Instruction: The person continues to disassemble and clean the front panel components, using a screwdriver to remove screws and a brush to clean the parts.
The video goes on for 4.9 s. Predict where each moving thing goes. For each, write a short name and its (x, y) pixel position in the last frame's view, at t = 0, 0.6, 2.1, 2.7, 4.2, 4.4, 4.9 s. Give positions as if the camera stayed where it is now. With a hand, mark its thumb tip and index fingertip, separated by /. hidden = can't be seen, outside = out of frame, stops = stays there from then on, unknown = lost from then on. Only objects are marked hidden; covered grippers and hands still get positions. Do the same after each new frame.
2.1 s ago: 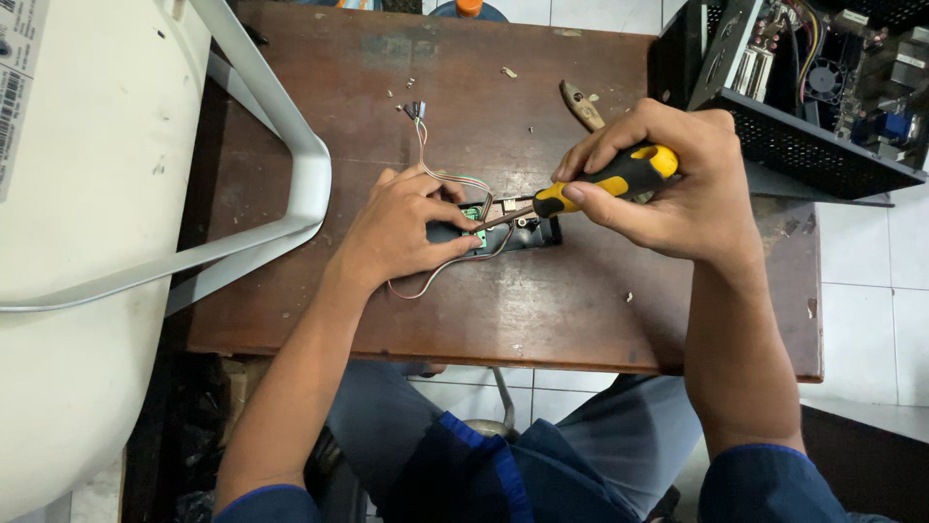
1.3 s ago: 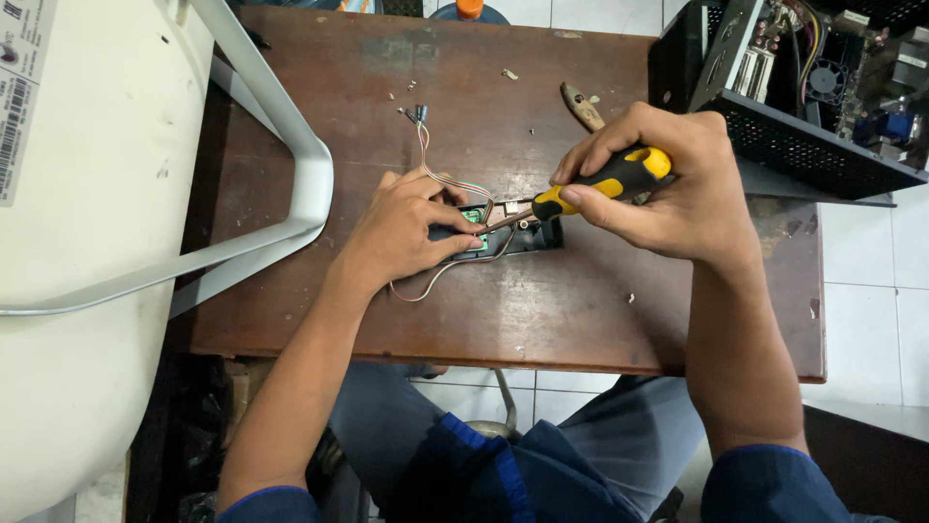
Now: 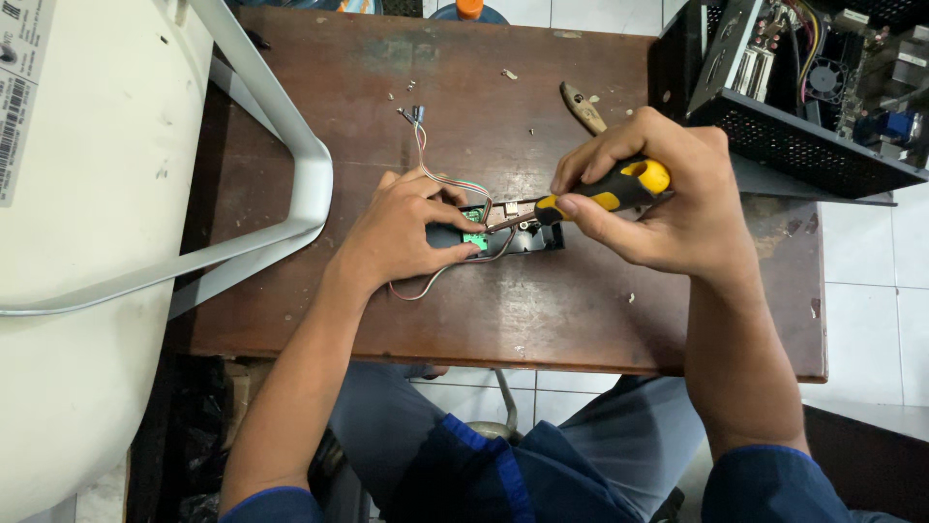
yellow and black screwdriver: (595, 196) (580, 218) (575, 217) (573, 203) (579, 211) stops
right hand: (554, 198)/(599, 180) (546, 237)/(597, 199) (552, 243)/(601, 198) (541, 218)/(595, 181) (554, 231)/(607, 185) stops

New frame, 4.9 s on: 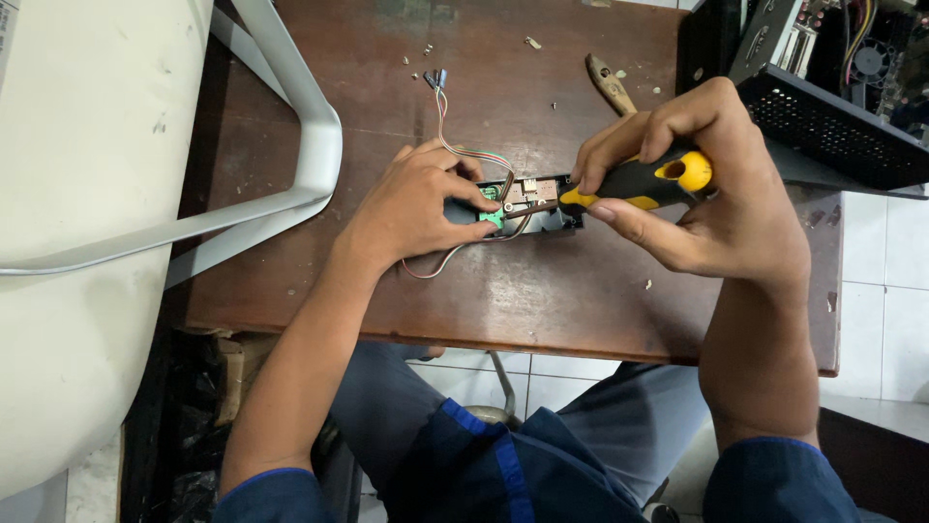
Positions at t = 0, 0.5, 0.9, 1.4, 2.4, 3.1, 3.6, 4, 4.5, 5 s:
yellow and black screwdriver: (626, 185) (624, 186) (617, 190) (626, 187) (633, 171) (637, 168) (647, 156) (640, 159) (617, 164) (607, 168)
right hand: (597, 209)/(659, 160) (593, 213)/(655, 160) (588, 213)/(649, 163) (596, 209)/(663, 163) (602, 193)/(672, 140) (612, 187)/(673, 136) (623, 176)/(692, 129) (618, 179)/(683, 128) (571, 195)/(630, 131) (555, 199)/(607, 143)

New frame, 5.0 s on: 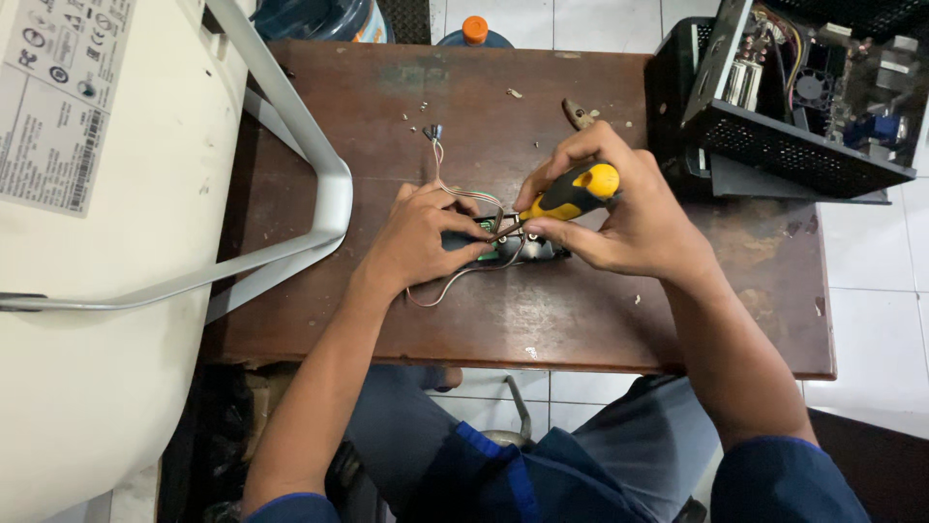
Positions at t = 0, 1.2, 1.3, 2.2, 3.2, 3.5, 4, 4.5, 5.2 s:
yellow and black screwdriver: (563, 199) (568, 188) (570, 187) (574, 180) (562, 199) (551, 189) (550, 206) (559, 194) (580, 192)
right hand: (524, 227)/(561, 179) (521, 216)/(555, 176) (523, 214)/(558, 173) (528, 206)/(565, 163) (519, 224)/(556, 185) (506, 219)/(539, 175) (510, 234)/(534, 193) (513, 225)/(546, 183) (531, 225)/(567, 179)

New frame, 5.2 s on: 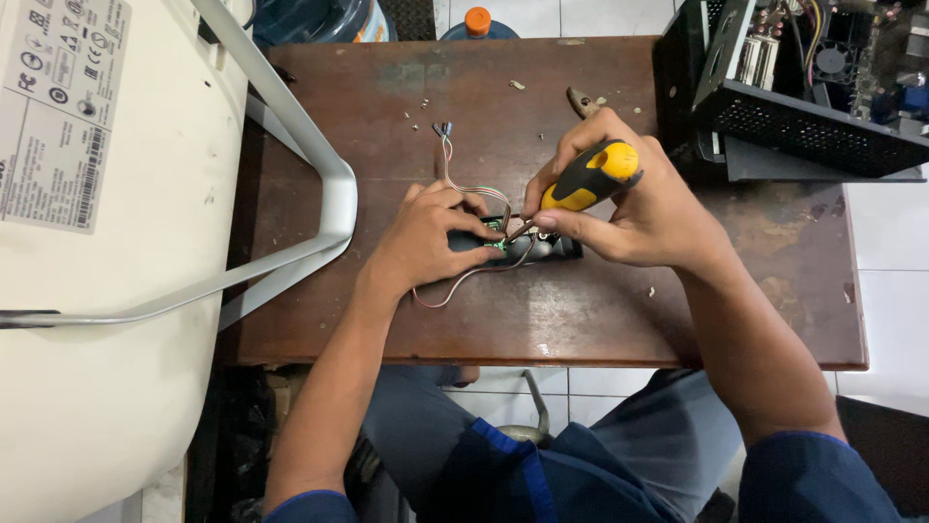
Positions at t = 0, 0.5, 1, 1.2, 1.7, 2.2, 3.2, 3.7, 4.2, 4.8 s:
yellow and black screwdriver: (581, 185) (563, 194) (556, 197) (555, 192) (560, 203) (540, 185) (535, 185) (523, 195) (509, 197) (530, 207)
black front panel with circuit boards and wires: (512, 241) (513, 240) (512, 240) (512, 241) (512, 240) (510, 241) (507, 242) (492, 248) (484, 252) (513, 243)
left hand: (498, 253)/(502, 237) (500, 254)/(501, 238) (500, 256)/(502, 240) (499, 256)/(498, 242) (500, 255)/(500, 240) (500, 255)/(499, 243) (496, 259)/(500, 244) (492, 259)/(495, 245) (494, 260)/(478, 230) (494, 260)/(475, 252)
right hand: (532, 220)/(566, 172) (520, 228)/(552, 185) (516, 232)/(544, 190) (517, 227)/(541, 139) (533, 208)/(554, 174) (508, 172)/(558, 141) (519, 197)/(516, 157) (473, 201)/(527, 176) (460, 202)/(528, 193) (516, 189)/(508, 219)

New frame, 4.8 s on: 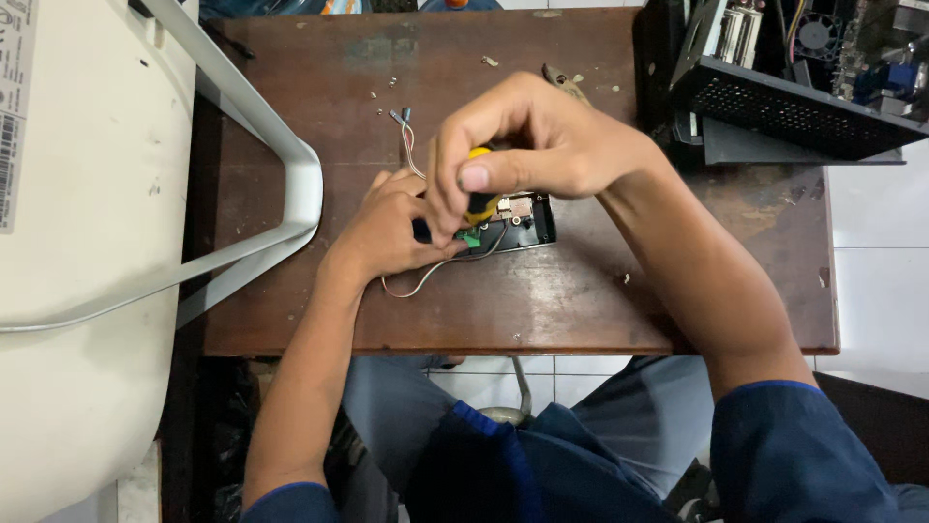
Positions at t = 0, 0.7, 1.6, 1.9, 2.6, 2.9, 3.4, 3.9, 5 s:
yellow and black screwdriver: (478, 200) (461, 200) (525, 180) (504, 138) (480, 159) (442, 207) (445, 189) (534, 230) (471, 62)
black front panel with circuit boards and wires: (485, 230) (465, 235) (484, 232) (482, 233) (469, 230) (477, 224) (474, 233) (485, 224) (482, 231)
left hand: (465, 247)/(446, 239) (464, 241)/(439, 222) (468, 249)/(464, 227) stops
right hand: (458, 183)/(458, 212) (426, 161)/(394, 206) (516, 227)/(499, 221) (432, 175)/(464, 177) (416, 114)/(454, 160) (422, 153)/(379, 171) (377, 180)/(418, 229) (586, 152)/(542, 206) (430, 53)/(450, 19)

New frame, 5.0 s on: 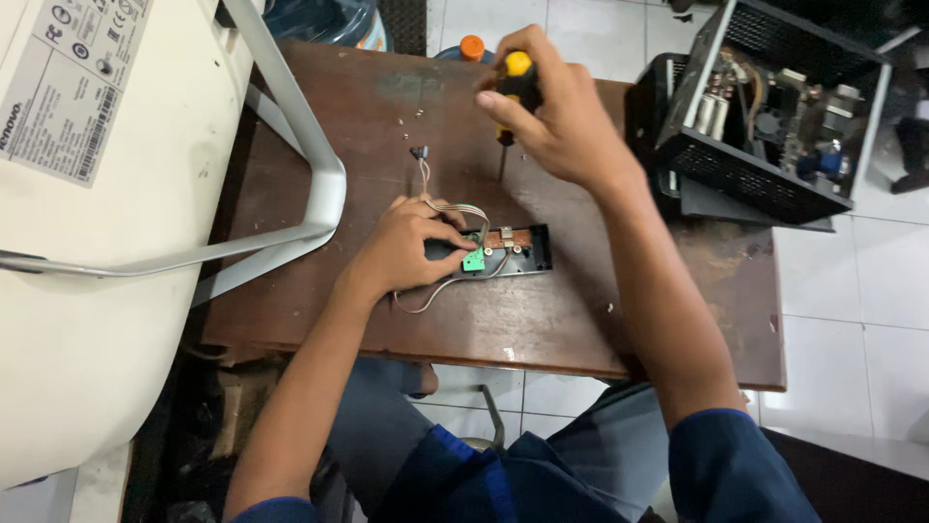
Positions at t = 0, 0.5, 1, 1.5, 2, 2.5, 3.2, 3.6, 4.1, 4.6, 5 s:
yellow and black screwdriver: (512, 105) (547, 90) (575, 78) (586, 80) (606, 95) (568, 112) (557, 121) (554, 131) (548, 139) (540, 147) (541, 145)
small metal screw: hidden (531, 156) (531, 156) (529, 159) (508, 183) (473, 213) (451, 215) (459, 222) (461, 225) (471, 222) (469, 223)
left hand: (467, 254)/(475, 250) (469, 236)/(473, 239) (474, 238)/(476, 238) (479, 242)/(473, 242) (462, 219)/(433, 235) (473, 225)/(462, 203) (464, 221)/(451, 216) (470, 227)/(457, 220) (475, 233)/(459, 224) (467, 228)/(459, 194) (471, 230)/(460, 193)

